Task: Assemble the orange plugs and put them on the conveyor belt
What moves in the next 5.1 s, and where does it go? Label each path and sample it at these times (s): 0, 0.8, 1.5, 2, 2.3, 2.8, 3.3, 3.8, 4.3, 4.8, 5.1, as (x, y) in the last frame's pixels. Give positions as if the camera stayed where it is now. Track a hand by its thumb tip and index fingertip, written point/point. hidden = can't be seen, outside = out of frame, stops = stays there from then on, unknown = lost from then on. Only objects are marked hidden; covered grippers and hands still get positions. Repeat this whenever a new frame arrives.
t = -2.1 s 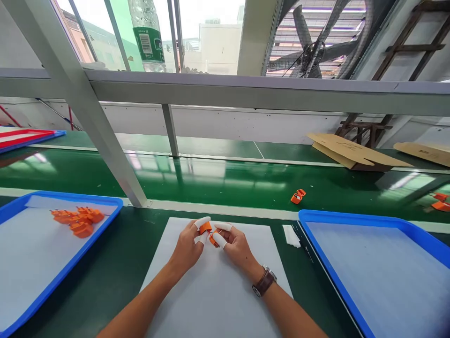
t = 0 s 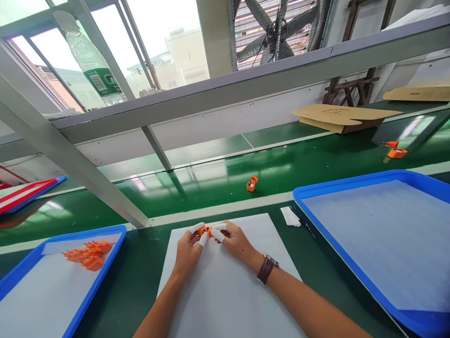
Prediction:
orange plug: (207, 232) (211, 239) (209, 239) (185, 228) (67, 250) hidden hidden hidden hidden hidden hidden
orange plug: (252, 184) (252, 184) (252, 184) (252, 184) (252, 184) (252, 184) (187, 200) (228, 230) (197, 242) (193, 242) (192, 243)
left hand: (206, 234)/(203, 225) (209, 245)/(210, 232) (211, 245)/(210, 232) (185, 233)/(185, 225) (79, 252)/(72, 248) (71, 277)/(57, 269) (196, 205)/(189, 196) (216, 240)/(215, 226) (203, 239)/(205, 234) stops
right hand: (214, 231)/(210, 230) (215, 240)/(210, 236) (212, 236)/(211, 236) (216, 228)/(216, 237) (214, 234)/(217, 243) (213, 236)/(216, 245) (214, 232)/(216, 241) (224, 217)/(218, 226) (210, 238)/(209, 236) (209, 243)/(210, 235) (209, 245)/(206, 240)

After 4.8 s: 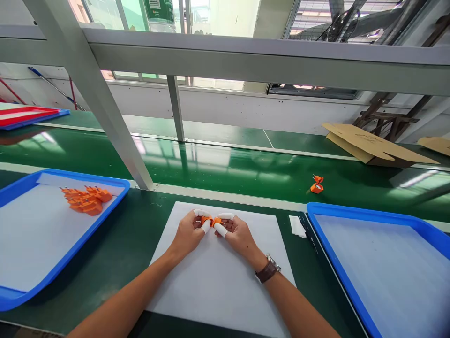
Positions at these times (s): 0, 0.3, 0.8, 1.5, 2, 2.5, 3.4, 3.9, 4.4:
orange plug: (212, 222) (211, 222) (223, 217) (226, 217) (216, 207) (10, 225) hidden hidden hidden
orange plug: (317, 186) (317, 186) (317, 186) (317, 186) (317, 186) (317, 186) (317, 186) (273, 174) (238, 223)
left hand: (210, 221)/(210, 217) (210, 222)/(210, 218) (213, 227)/(217, 218) (215, 228)/(218, 215) (200, 208)/(198, 198) (57, 214)/(47, 211) (239, 193)/(237, 183) (256, 181)/(249, 176) (210, 220)/(214, 212)
right hand: (216, 225)/(218, 218) (217, 227)/(215, 221) (221, 224)/(218, 218) (226, 215)/(220, 220) (229, 214)/(221, 222) (224, 220)/(220, 228) (227, 220)/(229, 230) (228, 218)/(232, 224) (225, 218)/(222, 215)

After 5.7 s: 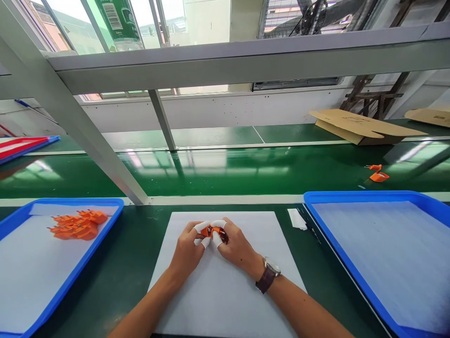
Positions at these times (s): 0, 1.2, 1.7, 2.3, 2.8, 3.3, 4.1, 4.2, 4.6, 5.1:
orange plug: (210, 232) (207, 231) (205, 225) (209, 230) (208, 228) (201, 219) (38, 262) hidden hidden hidden
left hand: (206, 237)/(211, 223) (205, 237)/(212, 227) (209, 234)/(208, 221) (206, 239)/(211, 228) (208, 237)/(213, 226) (204, 228)/(205, 219) (65, 250)/(54, 247) (70, 255)/(65, 247) (122, 222)/(117, 210) (253, 201)/(256, 192)
right hand: (218, 235)/(209, 227) (215, 233)/(212, 230) (225, 215)/(217, 223) (216, 233)/(213, 228) (214, 233)/(214, 231) (227, 213)/(218, 221) (216, 229)/(216, 237) (216, 230)/(216, 238) (215, 232)/(215, 238) (219, 228)/(219, 231)

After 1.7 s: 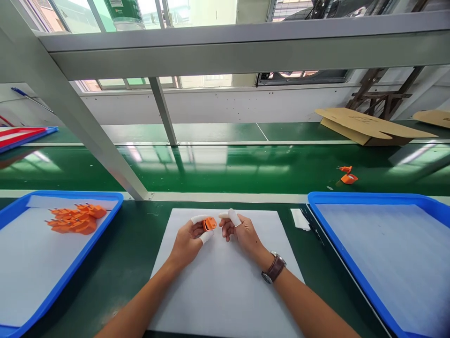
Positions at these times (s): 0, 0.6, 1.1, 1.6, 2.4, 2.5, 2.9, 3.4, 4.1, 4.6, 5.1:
orange plug: (209, 224) (212, 231) (214, 231) (203, 220) (46, 251) hidden hidden hidden hidden hidden hidden
orange plug: (348, 177) (348, 177) (348, 177) (348, 177) (348, 177) (348, 177) (348, 177) (348, 177) (393, 180) (241, 236) (203, 237)
left hand: (210, 232)/(209, 219) (207, 237)/(212, 226) (209, 235)/(215, 225) (206, 226)/(206, 217) (61, 246)/(51, 242) (67, 250)/(61, 243) (121, 218)/(116, 206) (255, 200)/(259, 191) (276, 182)/(270, 175) (209, 228)/(213, 218) (210, 230)/(211, 220)
right hand: (227, 214)/(219, 222) (217, 232)/(215, 227) (215, 231)/(216, 230) (230, 211)/(220, 219) (218, 227)/(218, 235) (218, 229)/(218, 236) (217, 231)/(217, 237) (220, 226)/(221, 229) (223, 228)/(224, 228) (223, 222)/(217, 223) (216, 230)/(216, 222)

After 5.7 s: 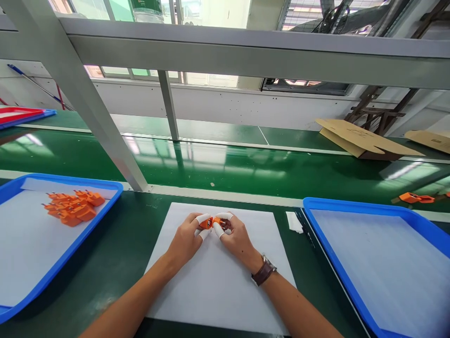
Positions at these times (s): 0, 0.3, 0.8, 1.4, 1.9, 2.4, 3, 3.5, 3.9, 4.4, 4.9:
orange plug: (212, 223) (212, 226) (211, 223) (210, 225) (210, 227) (211, 219) (214, 224) (214, 221) (201, 211) (25, 235) hidden
left hand: (205, 229)/(212, 217) (206, 230)/(212, 219) (201, 228)/(209, 218) (205, 230)/(211, 219) (206, 230)/(213, 223) (211, 227)/(211, 215) (206, 229)/(213, 221) (211, 228)/(213, 216) (200, 212)/(200, 206) (50, 230)/(37, 229) (51, 230)/(34, 218)
right hand: (217, 225)/(214, 218) (219, 229)/(210, 224) (217, 227)/(214, 221) (217, 227)/(212, 221) (216, 229)/(210, 226) (230, 209)/(220, 217) (218, 227)/(213, 222) (225, 211)/(217, 218) (226, 211)/(218, 219) (219, 223)/(216, 230) (218, 227)/(215, 232)

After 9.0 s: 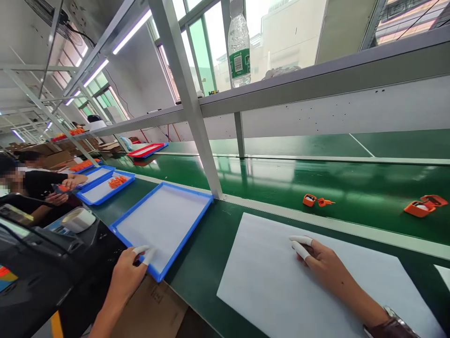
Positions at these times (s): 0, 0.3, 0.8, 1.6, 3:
orange plug: (314, 201) (314, 201) (314, 201) (352, 224) (297, 226)
blue tray with square corners: (163, 223) (164, 219) (205, 208) stops
left hand: (155, 256)/(151, 250) (183, 255)/(182, 247) (228, 232)/(228, 217) (308, 225)/(306, 211) (287, 244)/(291, 231)
right hand: (297, 248)/(290, 240) (296, 246)/(289, 240) (302, 244)/(291, 240) (329, 220)/(311, 223) (297, 240)/(294, 234)

